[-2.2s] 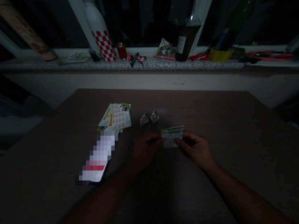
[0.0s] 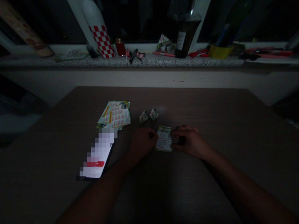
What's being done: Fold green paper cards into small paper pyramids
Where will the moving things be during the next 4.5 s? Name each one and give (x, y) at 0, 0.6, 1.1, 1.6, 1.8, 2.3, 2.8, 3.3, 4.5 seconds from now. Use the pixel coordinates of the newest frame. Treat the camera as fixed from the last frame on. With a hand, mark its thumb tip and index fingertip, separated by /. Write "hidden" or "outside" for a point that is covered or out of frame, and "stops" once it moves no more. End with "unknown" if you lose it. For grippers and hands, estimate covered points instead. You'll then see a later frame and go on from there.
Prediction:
green and white printed paper card: (164, 139) (164, 138) (164, 139) (163, 139) (163, 130) (166, 126) (169, 136) (168, 134) (172, 133)
left hand: (157, 136)/(157, 136) (157, 136)/(157, 137) (157, 136)/(157, 137) (157, 137)/(157, 138) (157, 130)/(157, 131) (158, 133)/(150, 120) (168, 138)/(166, 139) (158, 132)/(157, 133) (163, 141)/(163, 143)
right hand: (173, 147)/(170, 137) (170, 142)/(169, 142) (171, 145)/(170, 134) (172, 150)/(171, 127) (172, 137)/(171, 130) (178, 134)/(176, 132) (173, 140)/(169, 139) (177, 142)/(173, 141) (186, 131)/(188, 133)

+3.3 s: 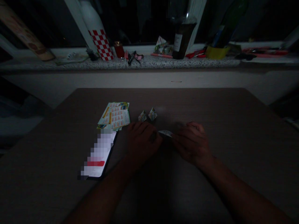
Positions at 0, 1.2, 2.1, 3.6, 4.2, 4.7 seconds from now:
green and white printed paper card: (165, 133) (169, 133) (171, 133) (170, 145) (168, 145) (167, 144)
left hand: (156, 132)/(156, 133) (161, 140)/(161, 142) (158, 135)/(156, 129) (167, 144)/(167, 142) (164, 141)/(165, 141) (164, 142)/(165, 142)
right hand: (175, 141)/(170, 140) (184, 130)/(186, 133) (173, 133)/(172, 138) (168, 148)/(172, 139) (171, 143)/(170, 141) (172, 144)/(170, 142)

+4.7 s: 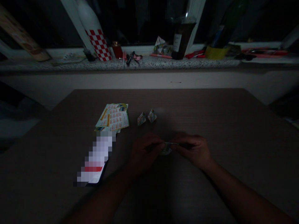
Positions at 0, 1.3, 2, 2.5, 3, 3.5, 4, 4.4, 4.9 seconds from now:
green and white printed paper card: (167, 148) (166, 146) (166, 145) (165, 142) (163, 140) (162, 139) (160, 137) stops
left hand: (164, 146)/(165, 146) (161, 141)/(162, 141) (160, 138)/(160, 139) (159, 135)/(159, 136) (158, 133)/(157, 134) (156, 131)/(155, 132) (154, 130)/(153, 131) stops
right hand: (172, 148)/(171, 146) (173, 145)/(171, 146) (173, 144)/(171, 146) (170, 143)/(169, 145) (169, 140)/(168, 142) (168, 140)/(167, 143) stops

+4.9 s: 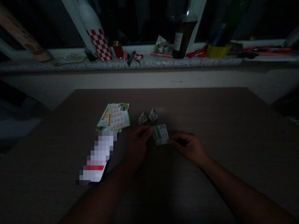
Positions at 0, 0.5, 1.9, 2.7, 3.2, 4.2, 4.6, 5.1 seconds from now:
green and white printed paper card: (161, 134) (167, 144) (167, 152) (168, 149) (167, 148) (171, 146) (171, 149) (172, 146)
left hand: (153, 129)/(153, 129) (162, 137)/(163, 139) (167, 144)/(169, 143) (167, 142)/(168, 144) (168, 140)/(167, 141) (166, 148)/(168, 146) (169, 153)/(171, 153) (168, 150)/(171, 151)
right hand: (169, 142)/(169, 142) (173, 139)/(173, 139) (173, 144)/(171, 144) (172, 146)/(171, 146) (172, 145)/(172, 145) (174, 148)/(175, 148) (172, 152)/(172, 153) (178, 149)/(178, 152)

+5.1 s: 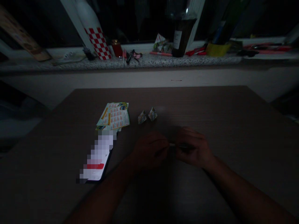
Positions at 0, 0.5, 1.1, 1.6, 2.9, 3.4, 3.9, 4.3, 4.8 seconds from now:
green and white printed paper card: (171, 145) (169, 141) (169, 138) (171, 136) (168, 142) (169, 139) stops
left hand: (167, 148)/(170, 149) (159, 140)/(160, 141) (168, 151)/(166, 132) (165, 141)/(164, 131) (160, 152)/(169, 147) (162, 142)/(162, 143) (165, 140)/(164, 139) stops
right hand: (178, 147)/(177, 150) (180, 140)/(180, 139) (175, 132)/(173, 135) (170, 139)/(168, 130) (175, 145)/(168, 140) (174, 147)/(168, 139) (171, 144)/(169, 138) (173, 146)/(169, 138) (174, 147)/(167, 138)

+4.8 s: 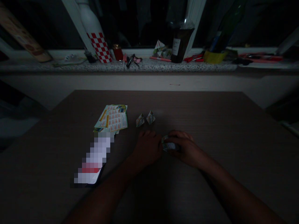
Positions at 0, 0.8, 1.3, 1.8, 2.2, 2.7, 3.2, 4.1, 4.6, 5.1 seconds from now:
left hand: (162, 143)/(160, 143) (162, 143)/(160, 142) (166, 149)/(159, 144) (155, 145)/(153, 145) (151, 145)/(152, 141) (162, 151)/(162, 145) (161, 144)/(161, 144) (168, 150)/(167, 152) (155, 142)/(155, 143) (167, 147)/(164, 139)
right hand: (171, 151)/(164, 142) (169, 151)/(163, 143) (170, 151)/(164, 143) (170, 152)/(163, 142) (170, 154)/(164, 142) (171, 154)/(165, 144) (171, 147)/(169, 144) (171, 154)/(170, 156) (182, 148)/(182, 152) (180, 144)/(180, 145)

